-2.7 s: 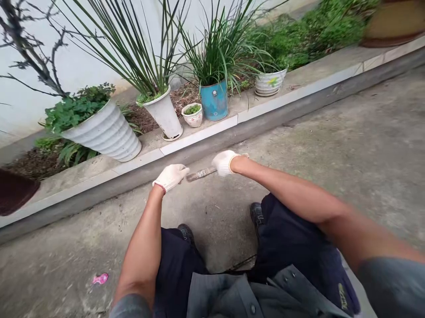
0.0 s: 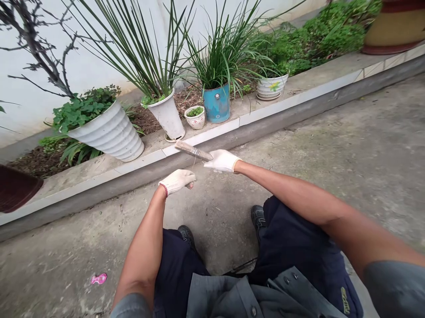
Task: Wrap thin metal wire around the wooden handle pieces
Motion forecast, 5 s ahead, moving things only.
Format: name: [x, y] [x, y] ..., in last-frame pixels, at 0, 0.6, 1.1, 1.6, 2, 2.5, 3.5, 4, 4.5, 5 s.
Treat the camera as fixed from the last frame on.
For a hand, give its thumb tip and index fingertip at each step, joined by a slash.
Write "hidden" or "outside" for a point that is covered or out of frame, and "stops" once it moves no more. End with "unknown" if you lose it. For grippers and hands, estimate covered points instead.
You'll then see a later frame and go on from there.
wooden handle piece with wire coil: [197, 152] [208, 171] [203, 144] [202, 175] [212, 184] [201, 149] [214, 166] [202, 157] [208, 163] [200, 141]
thin metal wire: [195, 161] [203, 172] [200, 153] [200, 172] [207, 180] [199, 157] [209, 166] [200, 161] [205, 165] [195, 149]
left hand: [196, 178]/[194, 184] [195, 169]/[192, 177] [200, 172]/[198, 181] [194, 163]/[196, 164] [200, 175]/[197, 178] [197, 169]/[195, 178] [202, 169]/[201, 175] [194, 172]/[195, 175] [198, 172]/[196, 181] [185, 165]/[188, 167]
right hand: [204, 165]/[208, 165] [226, 175]/[223, 172] [211, 159]/[214, 158] [221, 181]/[223, 175] [232, 182]/[230, 179] [212, 160]/[216, 159] [233, 169]/[232, 166] [217, 172]/[217, 170] [227, 168]/[224, 165] [205, 158]/[208, 157]

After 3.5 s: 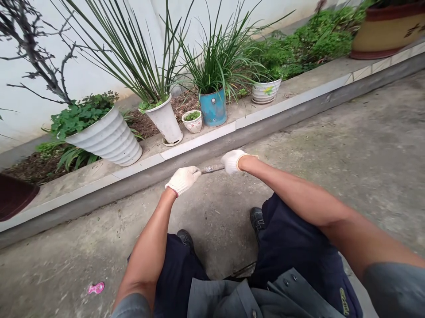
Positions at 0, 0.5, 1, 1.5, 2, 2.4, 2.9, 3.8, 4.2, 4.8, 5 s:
wooden handle piece with wire coil: [211, 169] [199, 161] [206, 166] [197, 145] [199, 182] [205, 165] [198, 150] [196, 146] [186, 136] [208, 188] [203, 165]
thin metal wire: [207, 170] [198, 164] [202, 168] [192, 153] [194, 178] [203, 167] [195, 157] [192, 154] [179, 141] [204, 188] [201, 167]
left hand: [200, 173]/[199, 178] [191, 176]/[193, 179] [196, 176]/[194, 184] [183, 169]/[186, 170] [189, 166]/[191, 168] [204, 176]/[201, 184] [194, 169]/[197, 170] [189, 171]/[193, 171] [166, 156]/[170, 155] [195, 182]/[191, 189] [200, 176]/[198, 183]
right hand: [230, 171]/[229, 169] [214, 175]/[214, 173] [224, 171]/[222, 168] [202, 161]/[205, 161] [218, 185]/[219, 179] [221, 171]/[221, 168] [205, 164]/[211, 164] [207, 154]/[212, 153] [192, 152]/[197, 155] [225, 182]/[221, 180] [220, 168]/[218, 165]

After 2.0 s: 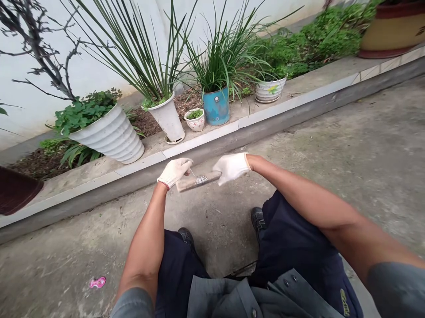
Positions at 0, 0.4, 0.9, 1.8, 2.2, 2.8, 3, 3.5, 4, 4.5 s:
wooden handle piece with wire coil: [201, 180] [207, 163] [200, 148] [199, 144] [189, 134] [210, 186] [206, 163] [201, 166] [203, 161] [200, 171]
thin metal wire: [196, 176] [206, 166] [198, 155] [195, 153] [182, 139] [205, 186] [203, 166] [199, 166] [201, 164] [200, 171]
left hand: [191, 164]/[193, 166] [206, 174]/[203, 183] [196, 167]/[200, 168] [191, 169]/[195, 169] [168, 154]/[172, 153] [197, 181]/[193, 187] [202, 175]/[200, 181] [193, 165]/[196, 167] [202, 173]/[200, 181] [200, 174]/[199, 179]
right hand: [220, 183]/[221, 178] [223, 170]/[223, 166] [207, 163]/[213, 163] [209, 152]/[215, 151] [195, 150]/[199, 153] [227, 181]/[223, 179] [223, 167]/[220, 164] [217, 176]/[219, 172] [222, 167]/[220, 163] [216, 179]/[220, 174]

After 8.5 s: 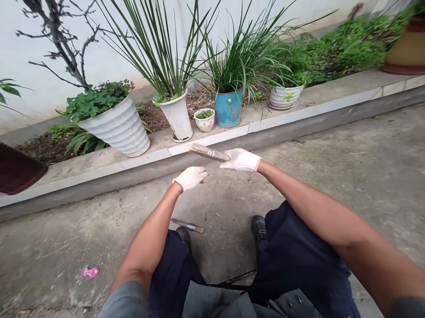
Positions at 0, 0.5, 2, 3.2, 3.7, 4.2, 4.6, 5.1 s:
wooden handle piece with wire coil: [211, 153] [216, 189] [209, 162] [211, 169] [219, 169] [210, 169] [218, 181] [211, 160]
thin metal wire: [209, 158] [213, 187] [210, 165] [211, 170] [215, 171] [211, 170] [214, 182] [210, 164]
left hand: [206, 173]/[207, 179] [209, 182]/[204, 185] [210, 177]/[209, 183] [208, 176]/[206, 180] [213, 177]/[205, 186] [207, 178]/[206, 182] [207, 177]/[202, 185] [208, 181]/[206, 187]
right hand: [221, 167]/[225, 166] [235, 188]/[233, 185] [221, 175]/[225, 172] [226, 183]/[231, 178] [235, 173]/[234, 170] [224, 184]/[228, 180] [237, 182]/[237, 179] [224, 173]/[230, 170]

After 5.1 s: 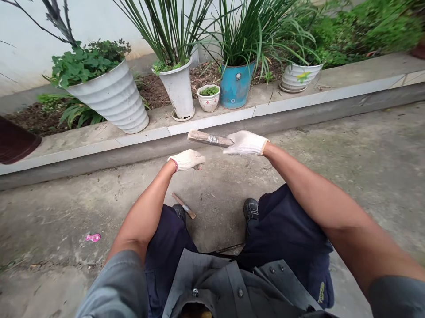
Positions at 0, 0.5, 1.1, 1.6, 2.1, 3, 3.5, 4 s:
wooden handle piece with wire coil: [212, 140] [220, 161] [212, 161] [212, 144] [210, 165] [215, 133] [216, 166] [213, 138]
thin metal wire: [211, 143] [216, 161] [212, 160] [211, 147] [210, 164] [215, 139] [214, 165] [211, 143]
left hand: [207, 161]/[204, 167] [208, 158]/[201, 166] [206, 156]/[203, 162] [211, 155]/[205, 164] [205, 162]/[203, 165] [216, 158]/[212, 166] [213, 161]/[205, 167] [212, 168]/[208, 174]
right hand: [224, 153]/[231, 151] [237, 162]/[237, 159] [229, 168]/[233, 165] [229, 152]/[230, 148] [226, 172]/[231, 167] [223, 150]/[227, 150] [236, 167]/[234, 164] [222, 157]/[223, 156]

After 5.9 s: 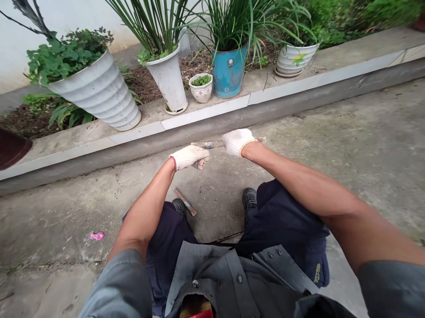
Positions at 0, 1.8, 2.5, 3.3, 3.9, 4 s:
wooden handle piece with wire coil: [210, 145] [206, 174] [203, 142] [205, 145] [205, 180] [208, 186]
thin metal wire: [208, 147] [206, 171] [203, 146] [205, 148] [206, 175] [208, 178]
left hand: [212, 156]/[208, 161] [202, 163]/[198, 167] [208, 165]/[205, 170] [213, 164]/[209, 171] [201, 156]/[198, 167] [204, 161]/[199, 169]
right hand: [226, 147]/[227, 144] [227, 182]/[225, 178] [217, 155]/[222, 151] [224, 153]/[225, 149] [227, 184]/[228, 179] [231, 184]/[231, 179]

